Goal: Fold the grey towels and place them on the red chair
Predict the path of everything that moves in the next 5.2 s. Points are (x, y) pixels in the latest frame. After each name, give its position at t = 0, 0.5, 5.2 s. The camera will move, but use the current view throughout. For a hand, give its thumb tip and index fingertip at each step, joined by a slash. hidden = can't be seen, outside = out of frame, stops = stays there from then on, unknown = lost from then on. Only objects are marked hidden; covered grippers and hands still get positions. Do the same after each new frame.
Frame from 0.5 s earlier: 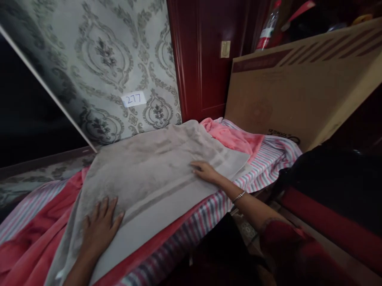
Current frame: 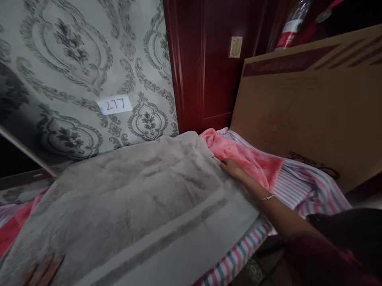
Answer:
grey towel: (134, 211) (125, 227) (161, 247)

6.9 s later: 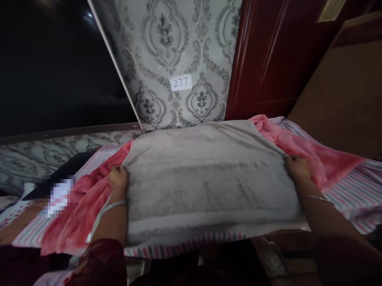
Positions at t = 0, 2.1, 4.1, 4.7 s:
grey towel: (206, 179) (191, 181) (208, 172) (203, 177)
left hand: (122, 166)/(121, 168) (124, 172)/(122, 177) (139, 137)/(139, 138) (184, 148)/(187, 140)

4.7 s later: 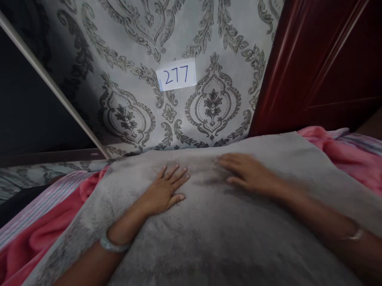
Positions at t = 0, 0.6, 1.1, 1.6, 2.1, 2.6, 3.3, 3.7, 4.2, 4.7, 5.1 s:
left hand: (184, 194)/(190, 175) (147, 170)/(142, 161) (146, 170)/(138, 162) (148, 174)/(143, 167) (201, 284)/(199, 234) (91, 274)/(99, 238) (65, 272)/(74, 245) (82, 261)/(77, 241) (181, 220)/(178, 196) stops
right hand: (230, 174)/(220, 160) (267, 153)/(266, 145) unknown

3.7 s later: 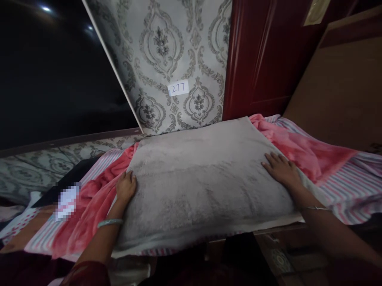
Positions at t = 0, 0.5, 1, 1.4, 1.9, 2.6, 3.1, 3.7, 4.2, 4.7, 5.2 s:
left hand: (140, 175)/(135, 169) (183, 158)/(181, 151) (185, 160)/(182, 153) (185, 160)/(182, 153) (184, 161)/(179, 154) (181, 160)/(178, 155) (182, 160)/(178, 154) (188, 162)/(187, 154) (159, 146)/(154, 143) (155, 149)/(151, 146) (154, 162)/(151, 156)
right hand: (263, 162)/(264, 155) (221, 159)/(219, 151) (229, 143)/(229, 137) (234, 139)/(236, 134) (203, 143)/(201, 137) (190, 144)/(188, 138) (240, 136)/(243, 132) (194, 164)/(191, 157) (195, 165)/(192, 157) stops

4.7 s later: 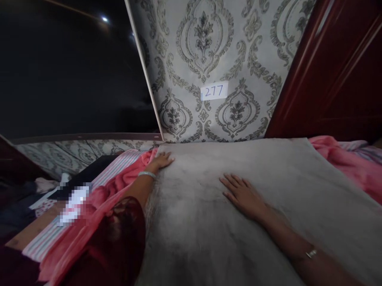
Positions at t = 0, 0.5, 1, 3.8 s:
grey towel: (245, 207) (245, 207) (245, 207) (253, 229)
left hand: (174, 158)/(170, 153) (171, 175)/(168, 166) (200, 199)/(200, 183) (134, 193)/(136, 190)
right hand: (223, 192)/(219, 179) (225, 189)/(221, 178) (248, 201)/(245, 185) outside

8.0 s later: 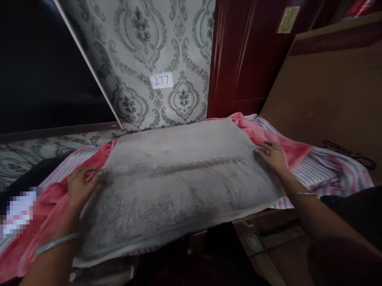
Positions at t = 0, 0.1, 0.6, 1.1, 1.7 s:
grey towel: (182, 176) (185, 175) (184, 175) (181, 175) (172, 169)
left hand: (108, 171)/(105, 170) (123, 172)/(121, 170) (147, 175)/(147, 170) (141, 169)/(143, 171) (145, 171)/(144, 172)
right hand: (254, 150)/(253, 146) (241, 154)/(240, 149) (217, 163)/(213, 161) (217, 162)/(214, 161) (219, 158)/(215, 157)

